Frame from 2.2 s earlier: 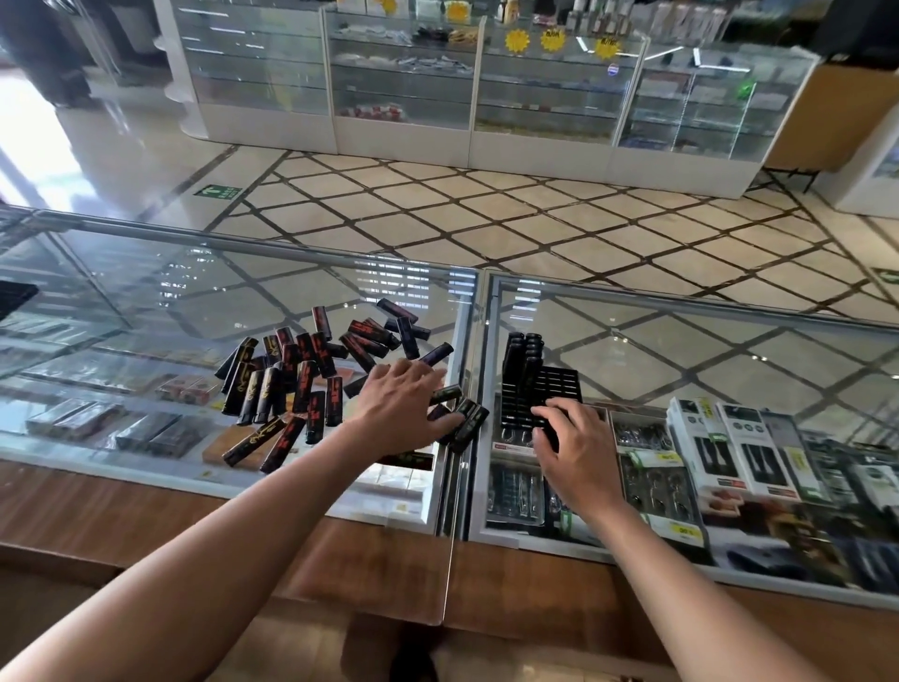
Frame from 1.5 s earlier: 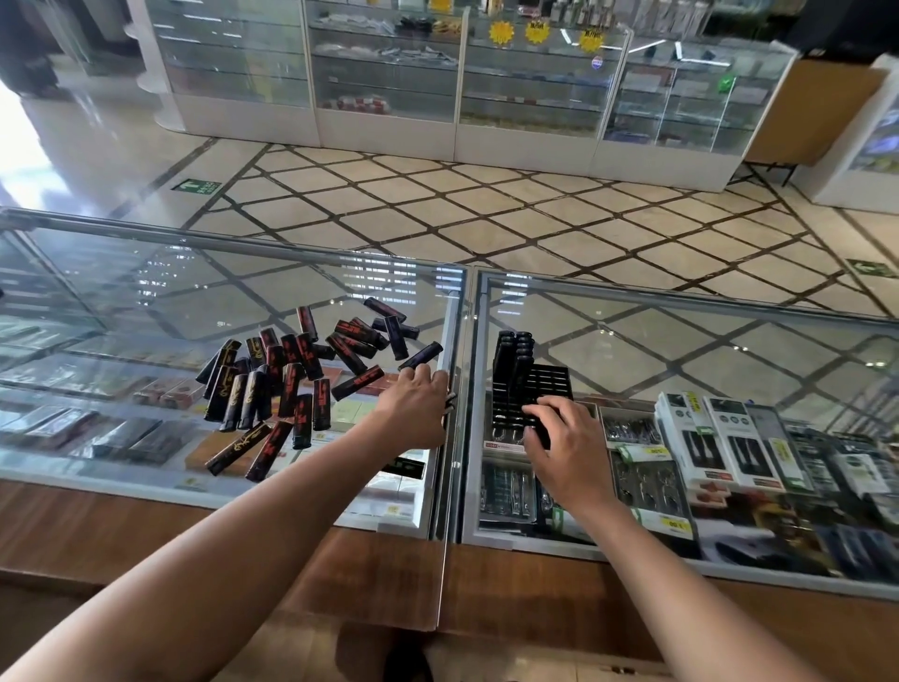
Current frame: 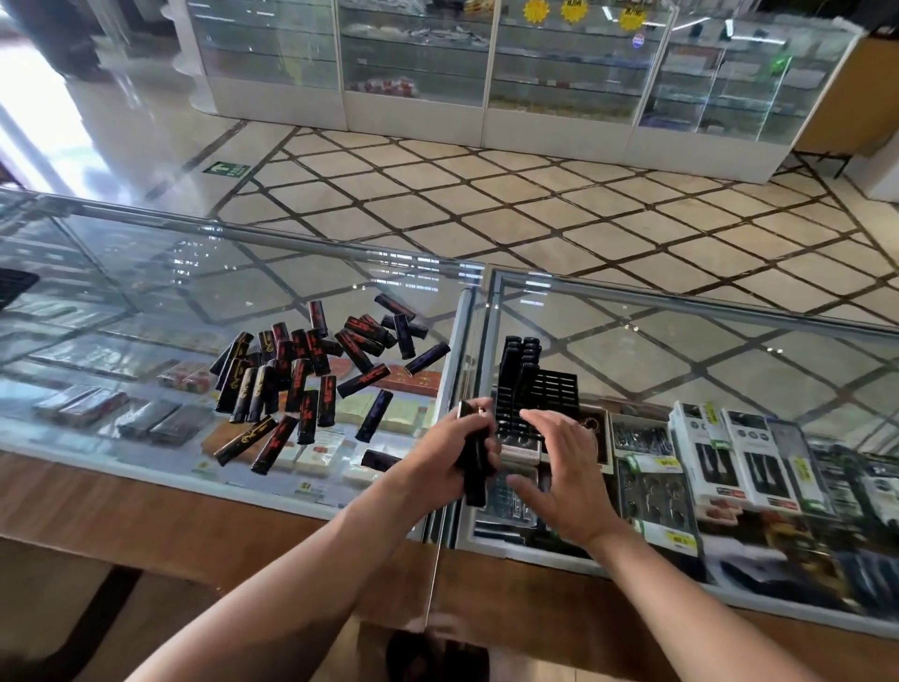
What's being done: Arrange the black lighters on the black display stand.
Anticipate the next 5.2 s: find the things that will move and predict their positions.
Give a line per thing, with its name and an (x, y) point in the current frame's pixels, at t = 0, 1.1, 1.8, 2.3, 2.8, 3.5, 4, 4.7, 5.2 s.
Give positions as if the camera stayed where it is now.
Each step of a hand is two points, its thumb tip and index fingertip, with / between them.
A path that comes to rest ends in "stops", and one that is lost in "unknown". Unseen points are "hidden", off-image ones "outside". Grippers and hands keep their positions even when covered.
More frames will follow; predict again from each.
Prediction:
bunch of black lighters: (473, 456) (508, 476) (497, 453) (490, 454) stops
black lighter: hidden hidden hidden hidden hidden (517, 416) (531, 389) (552, 376) (540, 380)
left hand: (496, 422)/(497, 409) (531, 473)/(533, 460) (527, 447)/(530, 445) (515, 445)/(517, 431) (511, 441)/(533, 437) (509, 434)/(533, 435) (513, 436)/(508, 429) stops
right hand: (509, 468)/(523, 412) (492, 515)/(499, 427) (538, 441)/(533, 409) (561, 436)/(554, 418) (507, 483)/(500, 410) (541, 408)/(536, 436) (545, 393)/(543, 386) (562, 380)/(560, 370) (550, 379)/(558, 364)

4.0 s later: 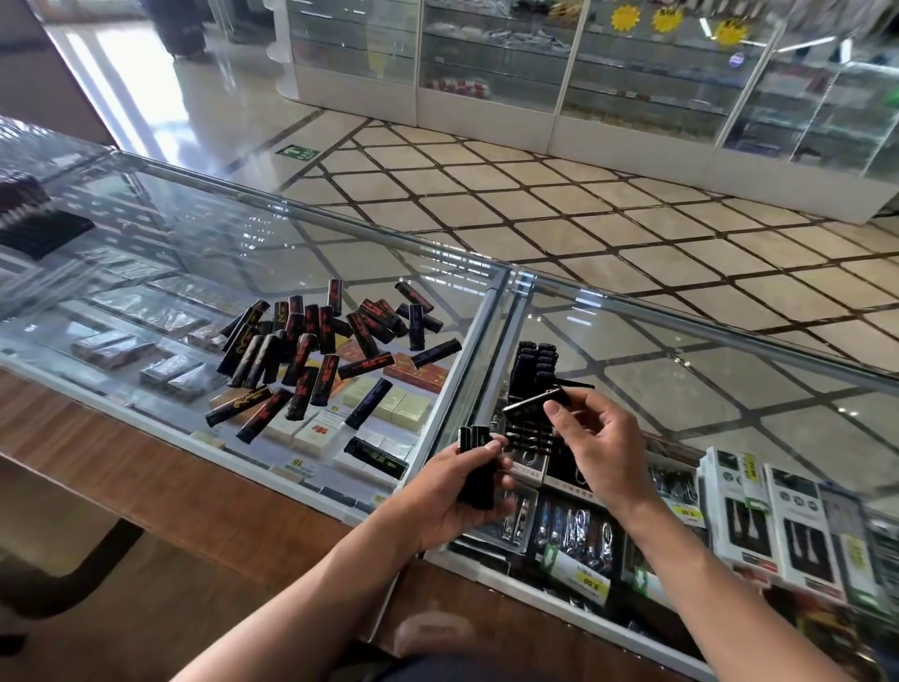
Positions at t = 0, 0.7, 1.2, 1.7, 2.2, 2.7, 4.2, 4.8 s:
black lighter: (534, 402) (563, 392) (548, 394) (542, 393) hidden hidden hidden hidden
left hand: (506, 450)/(505, 442) (504, 451)/(504, 443) (502, 448)/(502, 442) (487, 438)/(507, 442) (495, 446)/(515, 443) (507, 453)/(514, 450) (512, 443)/(505, 448) (503, 437)/(506, 442)
right hand: (549, 409)/(548, 401) (573, 398)/(572, 387) (559, 395)/(570, 380) (553, 396)/(554, 380) (539, 404)/(539, 393) (510, 450)/(493, 423) (549, 448)/(546, 441) (516, 468)/(517, 456)

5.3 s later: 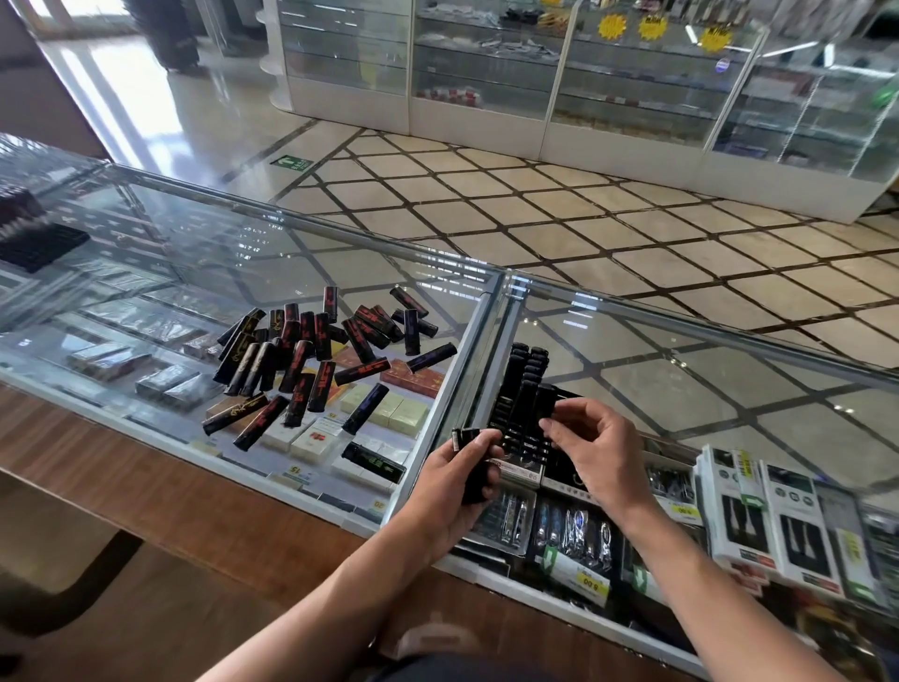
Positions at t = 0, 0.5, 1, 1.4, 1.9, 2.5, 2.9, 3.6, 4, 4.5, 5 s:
black lighter with green print: (544, 409) (529, 406) (526, 409) (525, 409) hidden hidden hidden hidden hidden hidden hidden
black lighter: hidden hidden hidden hidden hidden (483, 465) (496, 418) (506, 362) (518, 366) (517, 366) (511, 382)
left hand: (494, 440)/(500, 439) (492, 441)/(502, 439) (495, 441)/(503, 441) (490, 440)/(502, 441) (477, 444)/(501, 445) (477, 434)/(502, 447) (467, 429)/(508, 452) (471, 434)/(510, 455) (475, 434)/(506, 456) stops
right hand: (542, 428)/(549, 412) (525, 419)/(533, 413) (525, 421)/(533, 416) (525, 421)/(537, 426) (501, 458)/(511, 456) (487, 478)/(479, 456) (497, 427)/(498, 406) (508, 350)/(508, 334) (510, 359)/(514, 353) (509, 361)/(514, 351) (508, 358)/(515, 359)

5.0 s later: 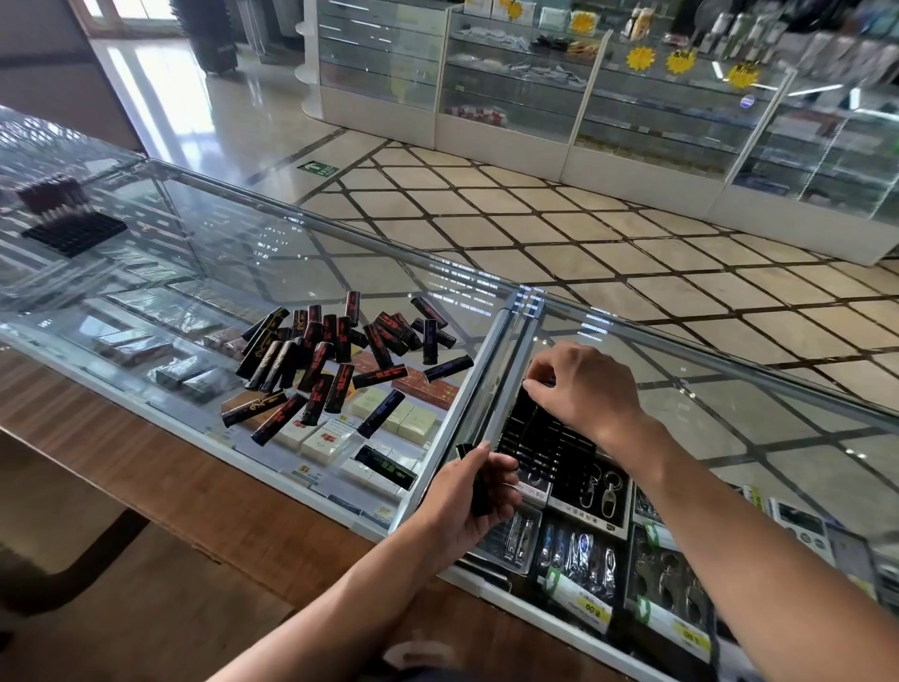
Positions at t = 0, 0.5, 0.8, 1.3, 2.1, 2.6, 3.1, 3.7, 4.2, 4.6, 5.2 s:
black lighter: hidden hidden hidden (512, 467) (527, 474) (547, 427) (541, 434) (541, 434) hidden hidden hidden
black lighter with blue print: (448, 368) (448, 368) (448, 368) (448, 368) (448, 368) (448, 368) (448, 368) (448, 368) (448, 368) (467, 358) (485, 385)
black lighter with blue print: (430, 342) (430, 342) (430, 342) (430, 342) (430, 342) (430, 342) (430, 342) (430, 342) (430, 342) (429, 335) (449, 360)
left hand: (493, 448)/(519, 473) (498, 450)/(515, 475) (510, 457)/(514, 483) (520, 483)/(516, 474) (523, 467)/(521, 467) (510, 487)/(510, 441) (507, 490)/(509, 454) (508, 492)/(509, 454) (415, 443)/(421, 403) (461, 404)/(458, 357) (464, 412)/(468, 384)
right hand: (527, 374)/(534, 376) (543, 376)/(544, 374) (530, 417)/(532, 414) (533, 440)/(538, 456) (530, 485)/(531, 475) (543, 443)/(553, 429) (539, 447)/(552, 432) (537, 445)/(547, 436) (559, 454)/(557, 446) (559, 458)/(554, 445) (557, 461)/(554, 447)

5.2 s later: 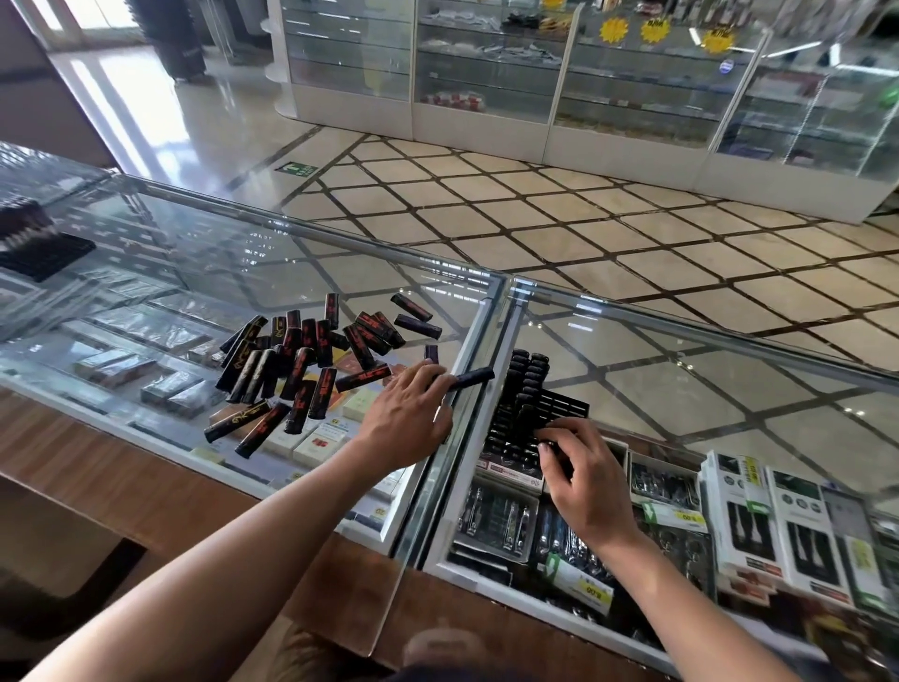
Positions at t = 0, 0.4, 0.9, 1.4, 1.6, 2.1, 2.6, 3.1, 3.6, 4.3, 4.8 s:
black lighter with blue print: (469, 378) (461, 398) (452, 395) (431, 398) (432, 399) (437, 400) (439, 396) (431, 358) (435, 353) hidden hidden
bunch of black lighters: hidden hidden hidden hidden hidden hidden hidden hidden hidden (460, 455) (470, 470)
left hand: (449, 407)/(452, 378) (455, 418)/(463, 382) (437, 406)/(454, 382) (423, 432)/(442, 372) (412, 439)/(452, 375) (415, 418)/(447, 384) (435, 396)/(448, 379) (445, 363)/(444, 351) (448, 357)/(450, 348) (450, 395)/(485, 418) (464, 411)/(487, 464)
right hand: (545, 449)/(542, 435) (544, 450)/(540, 437) (546, 448)/(540, 436) (545, 448)/(541, 437) (545, 449)/(540, 437) (545, 452)/(541, 437) (543, 456)/(539, 437) (544, 455)/(537, 437) (545, 455)/(538, 436) (496, 471)/(501, 444) (454, 522)/(474, 418)

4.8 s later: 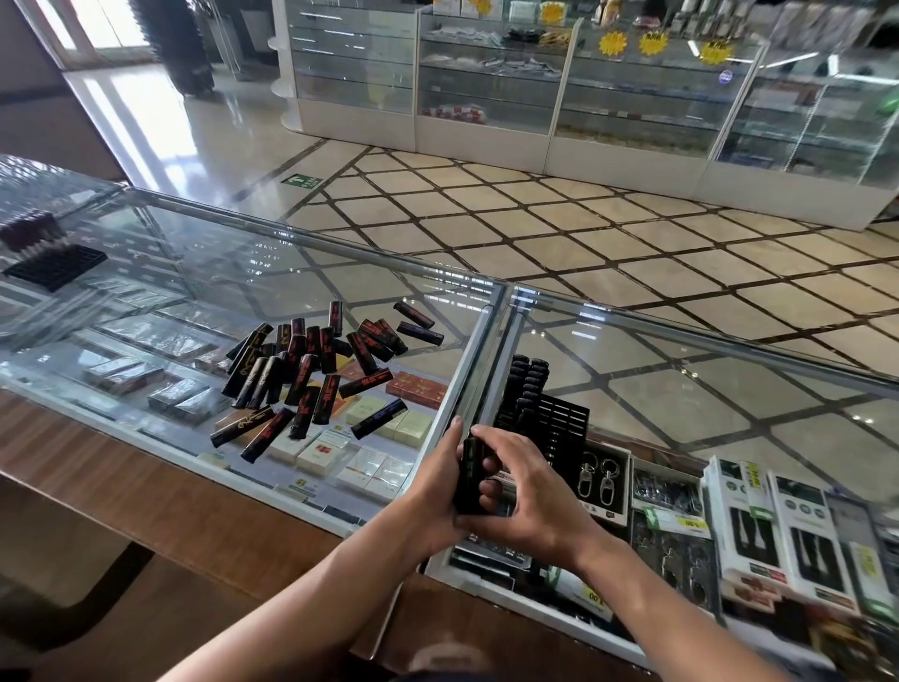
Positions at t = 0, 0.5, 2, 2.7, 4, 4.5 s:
black lighter: hidden hidden hidden (506, 437) (526, 382) (530, 385)
left hand: (465, 416)/(488, 468) (495, 467)/(497, 455) (475, 450)/(495, 444) (486, 453)/(497, 450) (484, 453)/(486, 443) (483, 451)/(485, 444)
right hand: (455, 524)/(475, 422) (466, 512)/(486, 424) (475, 494)/(482, 468) (535, 446)/(541, 426) (517, 390)/(511, 380) (521, 389)/(516, 382)

